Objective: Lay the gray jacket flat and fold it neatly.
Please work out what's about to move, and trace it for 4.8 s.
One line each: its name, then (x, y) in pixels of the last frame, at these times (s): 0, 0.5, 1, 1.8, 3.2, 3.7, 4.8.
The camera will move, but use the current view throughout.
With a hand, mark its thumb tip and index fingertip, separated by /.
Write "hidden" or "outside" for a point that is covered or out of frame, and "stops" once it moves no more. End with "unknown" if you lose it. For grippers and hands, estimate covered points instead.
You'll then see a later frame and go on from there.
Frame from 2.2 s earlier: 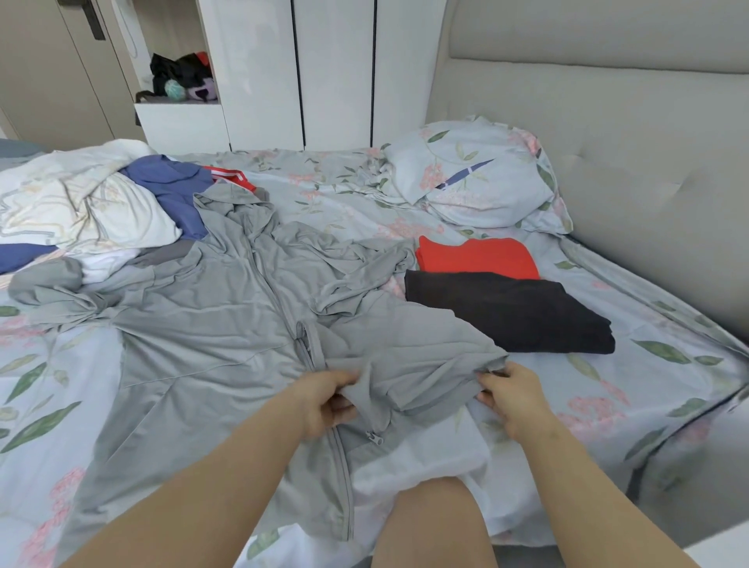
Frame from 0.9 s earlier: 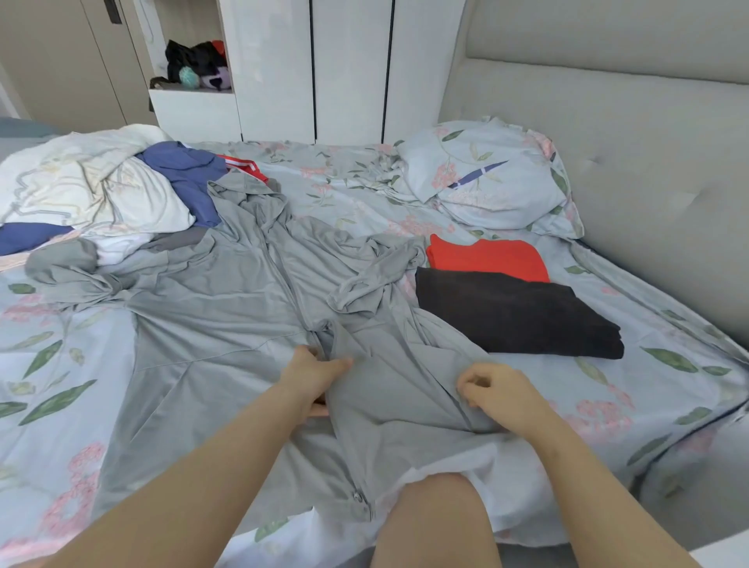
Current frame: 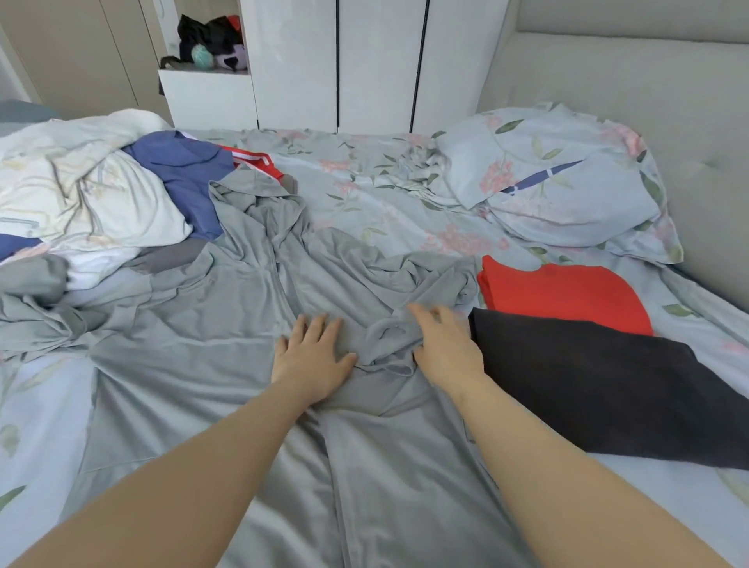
gray hooded zip jacket: (295, 357) (306, 366) (308, 343) (311, 331) (306, 326) (305, 333) (304, 376)
left hand: (356, 346)/(337, 312) (357, 315)/(347, 288) (367, 257)/(369, 240) (335, 244)/(336, 228) (299, 272)/(294, 263) (280, 273)/(272, 254) (308, 389)/(295, 352)
right hand: (421, 339)/(410, 301) (495, 243)/(494, 236) (443, 279)/(451, 265) (427, 269)/(437, 265) (324, 307)/(326, 297) (322, 305)/(316, 305) (353, 413)/(346, 391)

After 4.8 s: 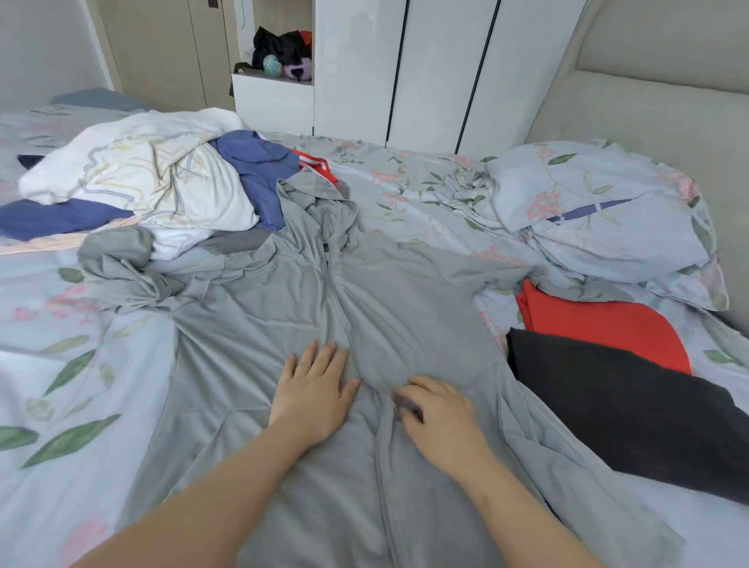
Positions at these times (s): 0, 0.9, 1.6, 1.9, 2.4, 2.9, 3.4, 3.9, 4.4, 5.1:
gray hooded zip jacket: (355, 363) (371, 379) (368, 385) (364, 389) (361, 371) (339, 360) (343, 343) (340, 340) (351, 340) (343, 336)
left hand: (360, 374)/(344, 342) (356, 409)/(372, 382) (380, 401)/(384, 373) (385, 423)/(376, 372) (425, 341)/(410, 309) (411, 304)/(399, 281) (312, 263)/(323, 256) (366, 269)/(372, 269) (416, 261)/(413, 251) (308, 268)/(304, 277)
right hand: (397, 402)/(389, 383) (653, 438)/(646, 448) (636, 488)/(638, 469) (552, 487)/(561, 443) (509, 364)/(507, 349) (491, 277)/(492, 275) (395, 295)/(387, 284) (408, 284)/(413, 276) (434, 284)/(434, 278) (410, 302)/(410, 289)

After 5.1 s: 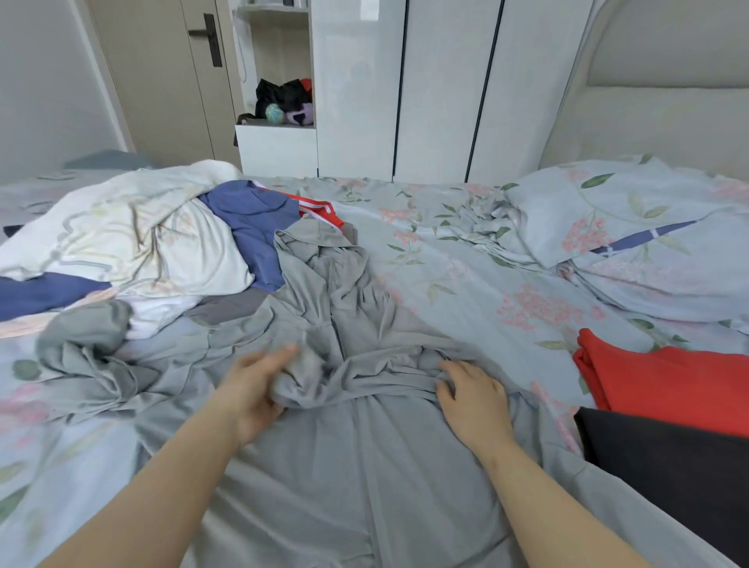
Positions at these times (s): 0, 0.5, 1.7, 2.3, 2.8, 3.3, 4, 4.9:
gray hooded zip jacket: (357, 427) (355, 423) (358, 417) (365, 425) (366, 433) (359, 429) (360, 428) (362, 403)
left hand: (307, 345)/(304, 353) (310, 335)/(306, 348) (276, 348)/(274, 355) (281, 355)/(292, 352) (235, 362)/(239, 351) (189, 369)/(182, 340) (158, 382)/(152, 383) (125, 344)/(61, 375)
right hand: (440, 373)/(437, 354) (487, 310)/(474, 316) (417, 366)/(420, 350) (491, 375)/(480, 365) (434, 368)/(417, 352) (375, 386)/(384, 367) (377, 386)/(388, 367) (246, 393)/(264, 361)

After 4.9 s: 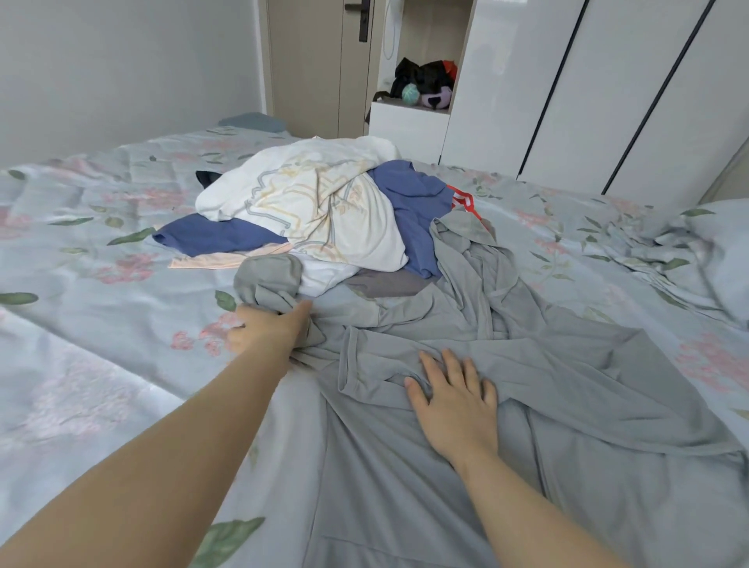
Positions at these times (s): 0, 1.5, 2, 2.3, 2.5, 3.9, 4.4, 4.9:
gray hooded zip jacket: (515, 416) (515, 444) (525, 446) (525, 440) (530, 438) (520, 444) stops
left hand: (307, 299)/(250, 312) (384, 360)/(393, 330) (379, 372)/(381, 360) (369, 371)/(372, 369) (383, 401)/(390, 399) (454, 354)/(447, 359) (473, 353)/(472, 356) (491, 372)/(483, 369)
right hand: (411, 374)/(422, 346) (482, 363)/(468, 347) (611, 383)/(617, 380) (562, 363)/(553, 364) (603, 327)/(587, 330) (621, 375)/(631, 358) (683, 348)/(694, 362) (649, 388)/(663, 363)

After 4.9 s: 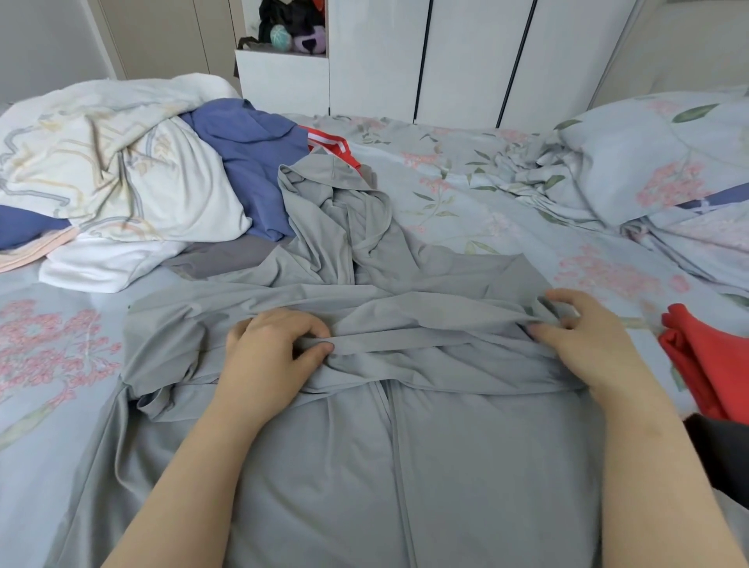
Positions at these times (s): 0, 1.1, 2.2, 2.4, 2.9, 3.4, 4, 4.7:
gray hooded zip jacket: (390, 416) (388, 416) (375, 390) (366, 389) (375, 395) (375, 390) (389, 416) outside
left hand: (333, 343)/(331, 341) (324, 340)/(315, 303) (296, 221)/(300, 230) (288, 222)/(277, 222) (320, 225)/(281, 201) (291, 201)/(297, 205) (331, 325)/(329, 336) outside
right hand: (523, 318)/(536, 286) (436, 330)/(438, 302) (377, 219)/(386, 228) (396, 227)/(407, 228) (358, 246)/(375, 227) (417, 222)/(409, 219) (408, 321)/(412, 327) outside

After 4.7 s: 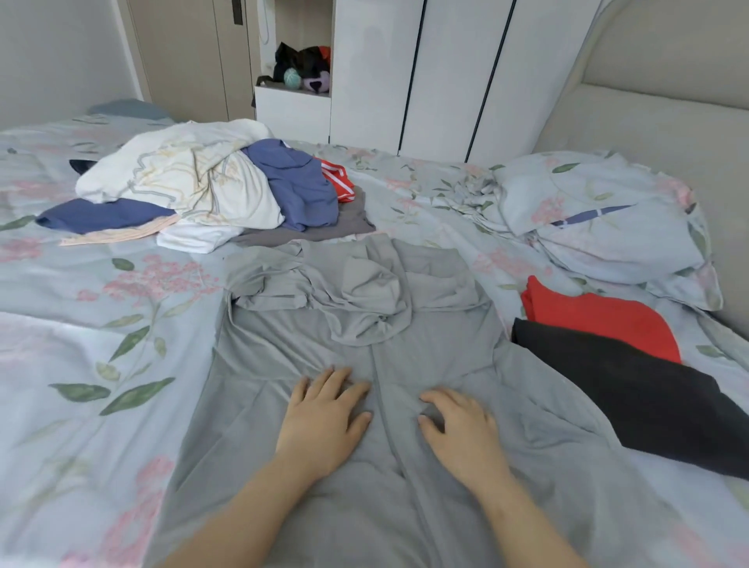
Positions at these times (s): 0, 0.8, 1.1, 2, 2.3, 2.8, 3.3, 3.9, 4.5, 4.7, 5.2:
gray hooded zip jacket: (377, 369) (397, 418) (396, 423) (396, 410) (396, 415) (390, 389) (384, 383) (383, 371) (380, 356) (377, 353) (376, 328)
left hand: (371, 412)/(367, 390) outside/(437, 515) (436, 566)/(442, 499) (409, 493)/(414, 489) outside/(412, 514) (373, 442)/(375, 457) (417, 504)/(393, 438) (321, 424)/(334, 396) (330, 421)/(322, 393) (335, 471)/(324, 437) (362, 333)/(333, 331)
right hand: (421, 404)/(417, 384) outside/(484, 525) outside/(485, 538) (497, 544)/(490, 545) (485, 563)/(459, 525) (492, 494)/(467, 485) (435, 448)/(433, 427) (562, 526)/(516, 488) (455, 438)/(442, 416) (462, 453)/(475, 428) (500, 356)/(482, 364)

